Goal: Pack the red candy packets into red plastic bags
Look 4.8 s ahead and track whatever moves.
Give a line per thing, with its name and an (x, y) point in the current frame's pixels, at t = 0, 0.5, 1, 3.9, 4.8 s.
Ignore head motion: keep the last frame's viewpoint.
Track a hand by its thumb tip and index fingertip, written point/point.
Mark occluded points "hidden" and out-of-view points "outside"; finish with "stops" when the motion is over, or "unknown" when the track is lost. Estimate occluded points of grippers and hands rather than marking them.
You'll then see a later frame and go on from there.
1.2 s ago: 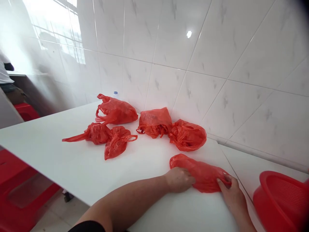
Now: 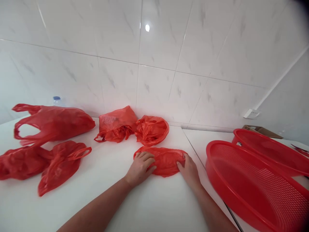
red plastic colander basket: (256, 187) (256, 187) (256, 187) hidden (245, 162)
red colander basket with sticker: (273, 150) (273, 150) (273, 150) (289, 161) outside
left hand: (154, 165)/(155, 164) (142, 156)/(146, 151) (140, 155)/(143, 152) unknown
right hand: (180, 161)/(183, 153) (179, 166)/(181, 155) (179, 166)/(180, 155) (290, 174)/(294, 175) outside

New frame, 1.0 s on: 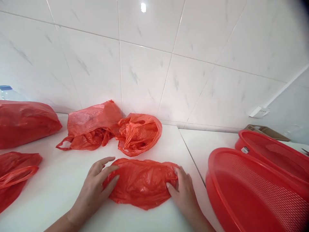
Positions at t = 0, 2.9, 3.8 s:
red plastic bag: (143, 183) (137, 184) (137, 184)
red plastic colander basket: (258, 193) hidden (264, 187)
red colander basket with sticker: (275, 155) (305, 173) outside
right hand: (171, 182)/(174, 167) outside outside

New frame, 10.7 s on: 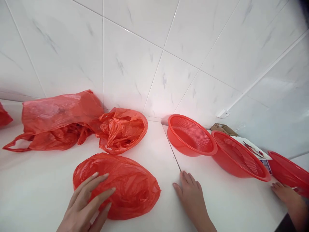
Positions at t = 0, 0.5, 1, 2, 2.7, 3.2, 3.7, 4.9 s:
red plastic colander basket: (191, 136) (191, 136) (191, 136) (191, 136) (191, 136) (191, 136) (191, 136) (207, 136)
red colander basket with sticker: (240, 157) (240, 157) (240, 157) (240, 157) (241, 156) (253, 176) (267, 199) (298, 215)
left hand: (106, 203)/(113, 191) (106, 199)/(113, 187) (107, 196)/(113, 185) (96, 185)/(96, 167) (94, 176)/(85, 156) (93, 177)/(85, 157) unknown
right hand: (177, 183)/(181, 174) (170, 172)/(172, 161) (182, 164)/(187, 159) (195, 170)/(193, 174) (235, 169)/(245, 163) (244, 188)/(251, 187) (246, 213)/(256, 207) (199, 150)/(201, 140)

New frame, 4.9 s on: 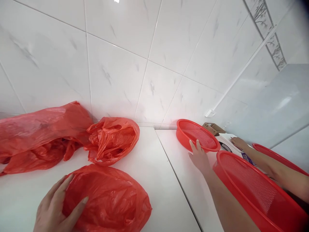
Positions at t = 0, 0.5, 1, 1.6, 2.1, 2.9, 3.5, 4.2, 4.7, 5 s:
red plastic bag: (106, 198) (106, 198) (106, 198) (106, 198) (131, 228) (118, 191) (120, 190) (120, 186) (119, 186) (133, 193)
red plastic colander basket: (196, 137) (205, 135) stops
right hand: (191, 151)/(192, 141) (207, 169)/(211, 160) (230, 192)/(236, 190) (230, 202)/(238, 201) (139, 201)/(137, 208) (134, 197)/(127, 192) (129, 203)/(123, 200) (121, 218)/(115, 210) (119, 216)/(113, 209) outside/(98, 213)

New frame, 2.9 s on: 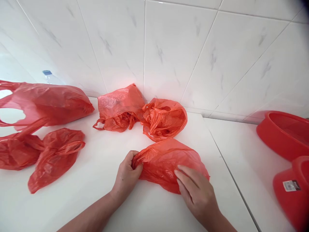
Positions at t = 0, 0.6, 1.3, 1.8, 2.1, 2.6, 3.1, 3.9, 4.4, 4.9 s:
red plastic bag: (169, 166) (172, 166) (169, 162) (169, 162) (184, 174) (181, 174) (184, 178) (180, 175) (189, 186) (189, 175)
left hand: (140, 163)/(142, 159) (146, 161)/(144, 155) (146, 160)/(143, 153) (144, 158)/(144, 155) (153, 174)/(157, 171) (145, 163)/(147, 159) (147, 176)/(146, 165) (208, 223)/(201, 190) (187, 175)/(190, 177) (168, 164)/(177, 158)
right hand: (184, 177)/(178, 170) (178, 180)/(173, 174) (169, 186)/(164, 178) (168, 185)/(164, 177) (153, 201)/(153, 174) (154, 202)/(154, 181) (225, 172)/(229, 185) (243, 162)/(240, 159) (225, 205)/(222, 203) (212, 181)/(205, 168)

